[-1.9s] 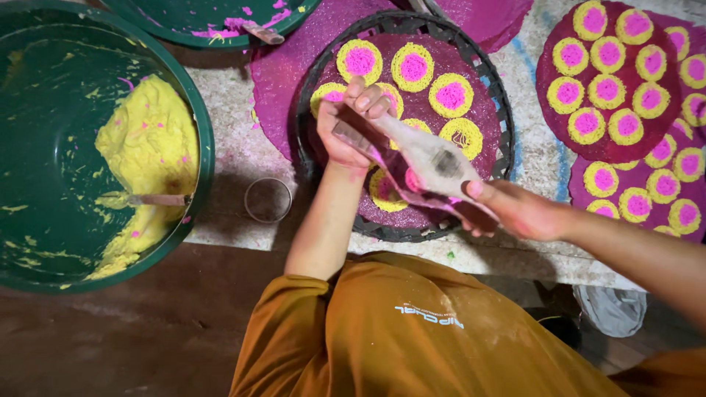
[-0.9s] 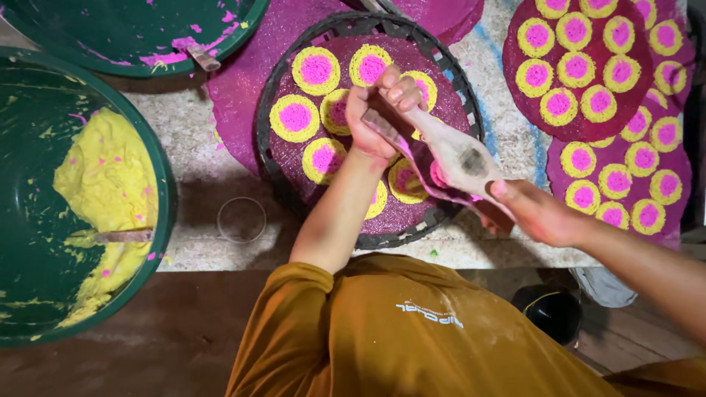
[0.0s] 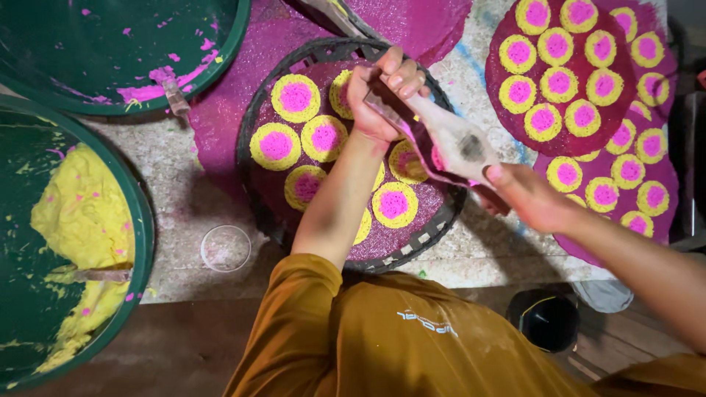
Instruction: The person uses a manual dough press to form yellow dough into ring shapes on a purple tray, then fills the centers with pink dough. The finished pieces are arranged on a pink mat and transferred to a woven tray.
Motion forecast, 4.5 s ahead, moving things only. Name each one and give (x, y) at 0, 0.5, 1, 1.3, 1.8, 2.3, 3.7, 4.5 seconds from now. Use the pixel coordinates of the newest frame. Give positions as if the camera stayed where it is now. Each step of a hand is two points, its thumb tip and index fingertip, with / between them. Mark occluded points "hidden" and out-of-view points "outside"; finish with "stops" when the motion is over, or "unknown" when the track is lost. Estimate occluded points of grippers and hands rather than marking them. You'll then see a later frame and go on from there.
wooden dough press with pink dough: (455, 149) (457, 161) outside outside outside stops
round dark magenta mat with dough rings: (344, 154) (344, 154) (344, 154) (344, 154) (344, 154) (368, 156) (621, 226) (625, 284)
left hand: (370, 66)/(383, 74) (267, 99)/(315, 73) (233, 240)/(235, 229) (258, 233)/(257, 219) (272, 188)/(259, 182) (270, 169)/(253, 162) (524, 123)/(523, 118) (293, 203)/(284, 193)
right hand: (492, 165)/(484, 200) (511, 234)/(446, 191) (458, 16)/outside (428, 39)/(464, 3) (438, 104)/(445, 89) (434, 102)/(442, 90) (634, 230)/(637, 227) outside

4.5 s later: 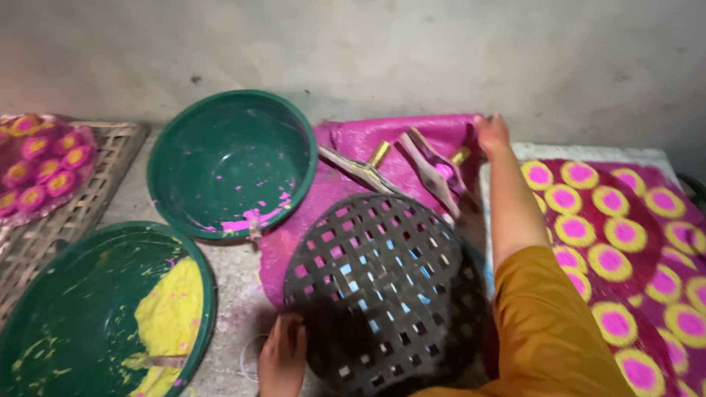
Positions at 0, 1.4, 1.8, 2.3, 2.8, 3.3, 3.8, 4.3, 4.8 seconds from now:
wooden dough press with yellow dough: (367, 173) (367, 173) (367, 173) (367, 173) (342, 177) (393, 117) (296, 298) outside outside
plain round pink mat: (403, 149) hidden (379, 280) (377, 289) (373, 295) (374, 278) stops
left hand: (301, 328)/(296, 318) (302, 292)/(295, 277) (300, 329)/(294, 302) (313, 318)/(291, 293) (310, 314)/(287, 297) (288, 301)/(278, 287) (324, 321)/(315, 292) outside outside

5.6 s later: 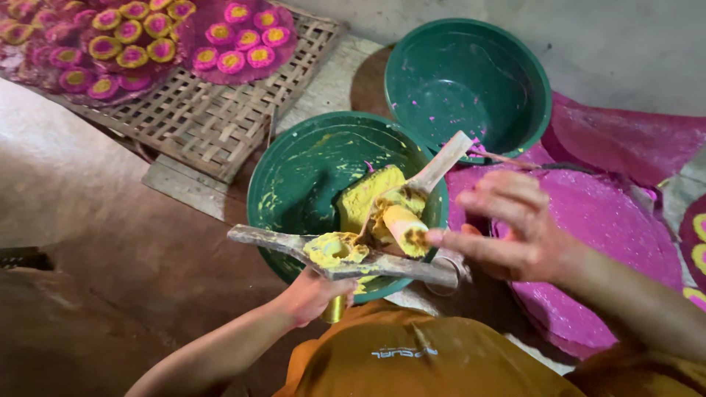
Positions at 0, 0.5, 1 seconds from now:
wooden dough press with yellow dough: (355, 248) (364, 255) (321, 246)
left hand: (354, 283)/(356, 276) (360, 295)/(362, 289) (328, 279)/(323, 256)
right hand: (455, 227)/(432, 233) (451, 252)/(437, 259) (485, 228)/(480, 226)

